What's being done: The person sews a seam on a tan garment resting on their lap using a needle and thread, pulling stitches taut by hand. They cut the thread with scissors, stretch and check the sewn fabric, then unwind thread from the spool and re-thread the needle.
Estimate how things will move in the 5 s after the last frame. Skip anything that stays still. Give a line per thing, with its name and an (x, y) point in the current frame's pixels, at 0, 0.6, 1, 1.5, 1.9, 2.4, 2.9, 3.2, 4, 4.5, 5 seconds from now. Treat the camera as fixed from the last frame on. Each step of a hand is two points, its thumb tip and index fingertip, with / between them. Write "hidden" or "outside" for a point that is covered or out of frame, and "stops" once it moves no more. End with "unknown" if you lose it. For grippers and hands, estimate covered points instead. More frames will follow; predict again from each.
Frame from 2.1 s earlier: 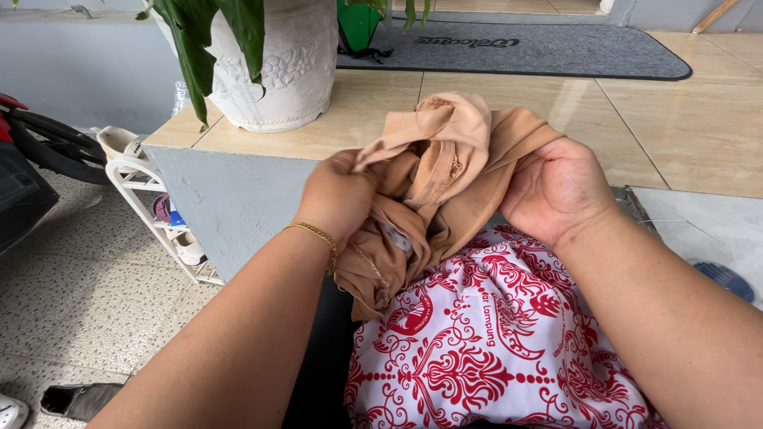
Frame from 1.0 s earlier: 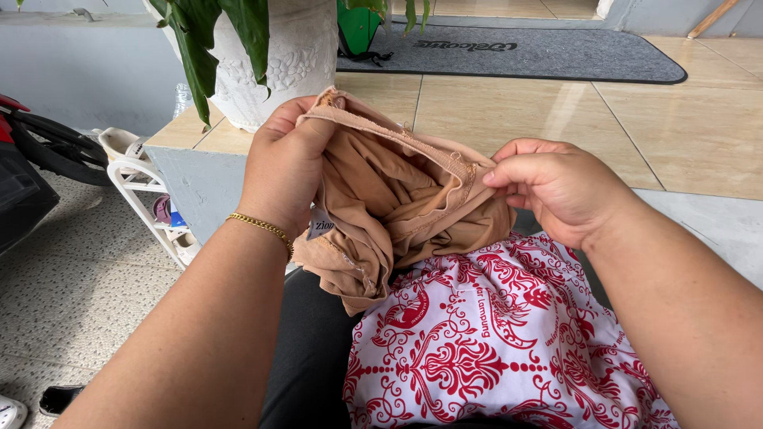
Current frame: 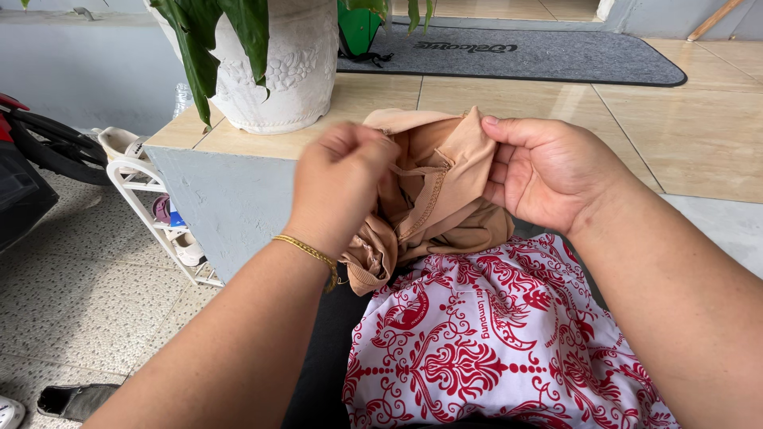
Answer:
tan garment: (429, 197) (422, 200) (417, 222) (433, 225) (449, 219) (435, 219) (433, 218) (403, 214) (416, 216) (400, 137) (423, 124)
left hand: (392, 140)/(388, 146) (434, 205)/(439, 196) (443, 242)/(443, 196) (420, 200)/(436, 190) (443, 212)/(445, 193) (473, 240)/(446, 203) (479, 235)/(452, 206) (477, 240)/(452, 197) (398, 258)/(368, 206) (359, 84)/(397, 80) (392, 32)/(421, 25)
right hand: (491, 120)/(463, 123) (486, 161)/(476, 137) (457, 207)/(418, 195) (453, 211)/(419, 206) (466, 178)/(440, 173) (439, 183)/(435, 184) (425, 173)/(424, 173) (421, 186)/(427, 203) (454, 188)/(437, 190) (435, 221)/(474, 140) (483, 98)/(435, 72)

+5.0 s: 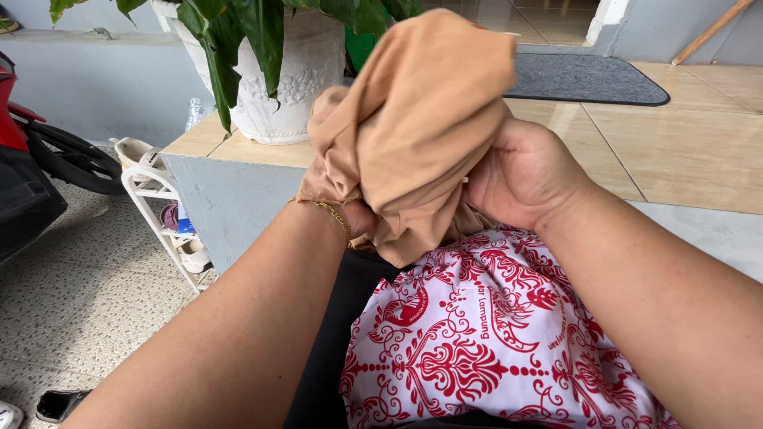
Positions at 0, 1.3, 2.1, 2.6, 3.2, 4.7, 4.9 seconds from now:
tan garment: (417, 137) (493, 131) (542, 129) (553, 131) stops
white thread spool: (395, 153) (395, 153) (395, 153) (395, 153) (395, 153) (424, 145) (459, 154)
left hand: (388, 54)/(416, 47) (458, 133)/(481, 127) (476, 234)/(465, 210) (453, 237)/(429, 208) (445, 269)/(422, 229) (434, 150)/(422, 148) (462, 165)/(455, 159)
right hand: (469, 114)/(428, 90) (492, 171)/(531, 112) (559, 144)/(574, 129) (486, 266)/(491, 247) (489, 264)/(491, 266) (469, 244)/(468, 246) (495, 188)/(493, 183)

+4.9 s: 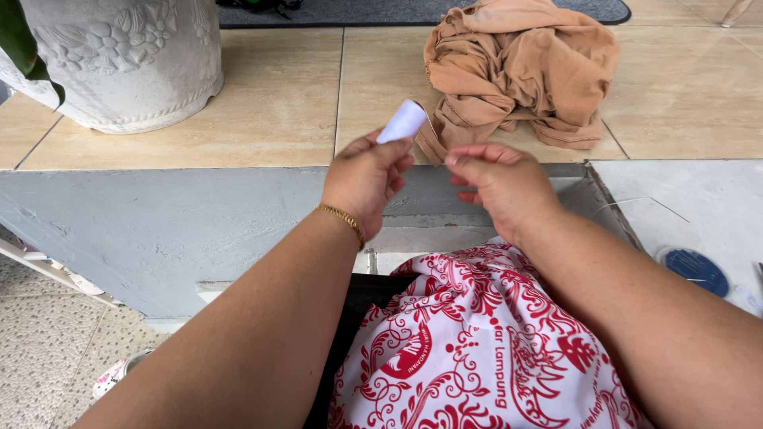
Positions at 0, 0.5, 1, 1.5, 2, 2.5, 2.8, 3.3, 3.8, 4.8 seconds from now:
white thread spool: (402, 124) (420, 192) (415, 198) (416, 180) (379, 209) (354, 212) (349, 206) (370, 197) (375, 184) (350, 172)
left hand: (406, 142)/(398, 130) (422, 216)/(412, 183) (406, 211)/(410, 175) (409, 173)/(414, 175) (383, 169)/(385, 185) (376, 183)/(361, 167) (368, 182)/(354, 161) (381, 157)/(389, 155) (381, 146)/(398, 141) (345, 131)/(363, 133)
right hand: (451, 166)/(449, 158) (455, 205)/(444, 204) (480, 193)/(475, 192) (503, 177)/(501, 186) (503, 179)/(501, 191) (619, 173)/(627, 178) outside (447, 186)/(434, 153) (410, 226)/(404, 223) (505, 183)/(515, 164)

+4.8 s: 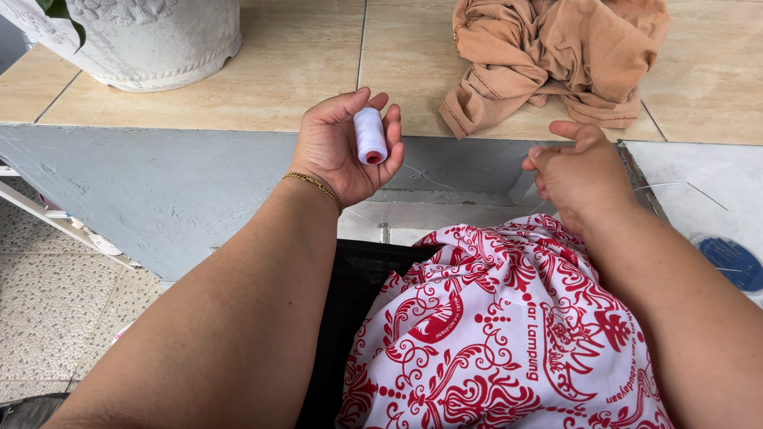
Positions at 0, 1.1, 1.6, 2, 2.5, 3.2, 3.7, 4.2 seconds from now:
white thread spool: (370, 136) (397, 155) (357, 139) (345, 125) (397, 176) (386, 154) (173, 102) (216, 149)
left hand: (366, 90)/(383, 95) (390, 93)/(421, 101) (348, 78)/(364, 80) (337, 78)/(342, 82) (434, 133)/(439, 136) (395, 97)/(403, 99) (140, 42)/(124, 30) (199, 79)/(191, 69)
right hand: (534, 156)/(546, 136) (452, 180)/(449, 181) (556, 161)/(550, 164) (556, 161)/(567, 146) (498, 147)/(503, 112) (510, 137)/(501, 112) (703, 65)/(700, 41) (618, 140)/(609, 133)

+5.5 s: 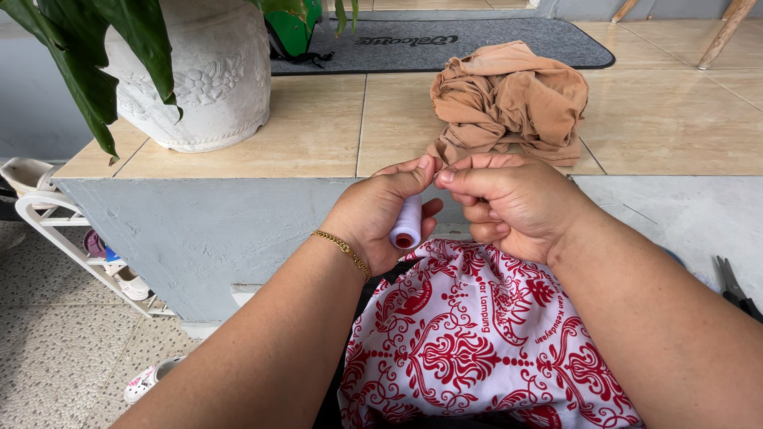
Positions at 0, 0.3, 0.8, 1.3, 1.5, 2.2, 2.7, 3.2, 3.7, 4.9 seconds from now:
white thread spool: (407, 222) (395, 219) (387, 209) (365, 190) (386, 208) (479, 260) (502, 326) (517, 330) stops
sewing needle: (639, 213) (639, 213) (639, 213) (639, 213) (639, 213) (639, 213) (639, 213) (639, 213) (639, 213) (557, 150)
left hand: (430, 159)/(439, 164) (396, 148)/(418, 164) (381, 143)/(408, 154) (355, 122)/(382, 126) (403, 154)/(406, 146) (516, 239)/(525, 203) (511, 359)/(539, 311) (587, 191)/(564, 184) (560, 217)/(543, 209) (564, 164)/(558, 170)
right hand: (450, 175)/(451, 182) (471, 165)/(469, 173) (480, 173)/(474, 178) (467, 191)/(467, 202) (542, 162)/(543, 171) outside (707, 173)/(702, 178) (684, 203)/(678, 204) (676, 206)/(683, 210) (560, 146)/(555, 151)

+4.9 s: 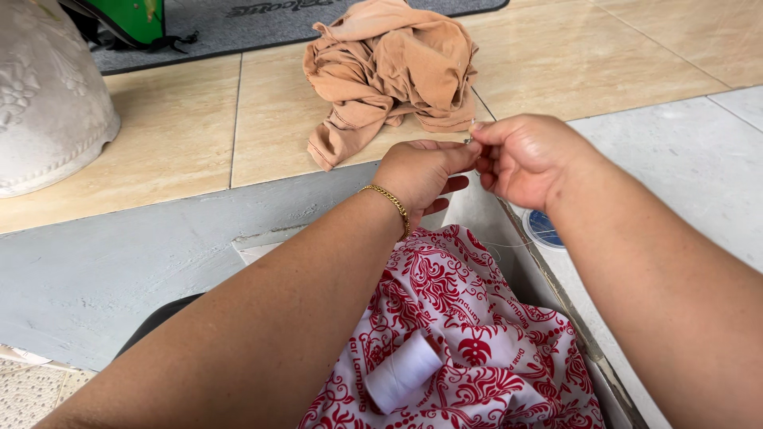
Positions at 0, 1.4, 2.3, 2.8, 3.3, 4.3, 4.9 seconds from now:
black and pink scissors: hidden (642, 265) (409, 216) (396, 190) (390, 185) (540, 159) (511, 162)
sewing needle: (472, 131) (422, 163) (351, 179) (349, 165) (348, 164) (359, 174) (370, 177)
left hand: (476, 149)/(474, 155) (424, 175)/(427, 169) (365, 182)/(369, 173) (370, 184)/(371, 159) (372, 179)/(377, 156) (379, 183)/(384, 175) (384, 189)/(392, 182)
right hand: (474, 127)/(470, 133) (654, 293)/(660, 268) (457, 202)/(417, 233) (434, 179)/(421, 210) (431, 180)/(406, 205) (556, 164)/(570, 161) (390, 166)/(392, 164)

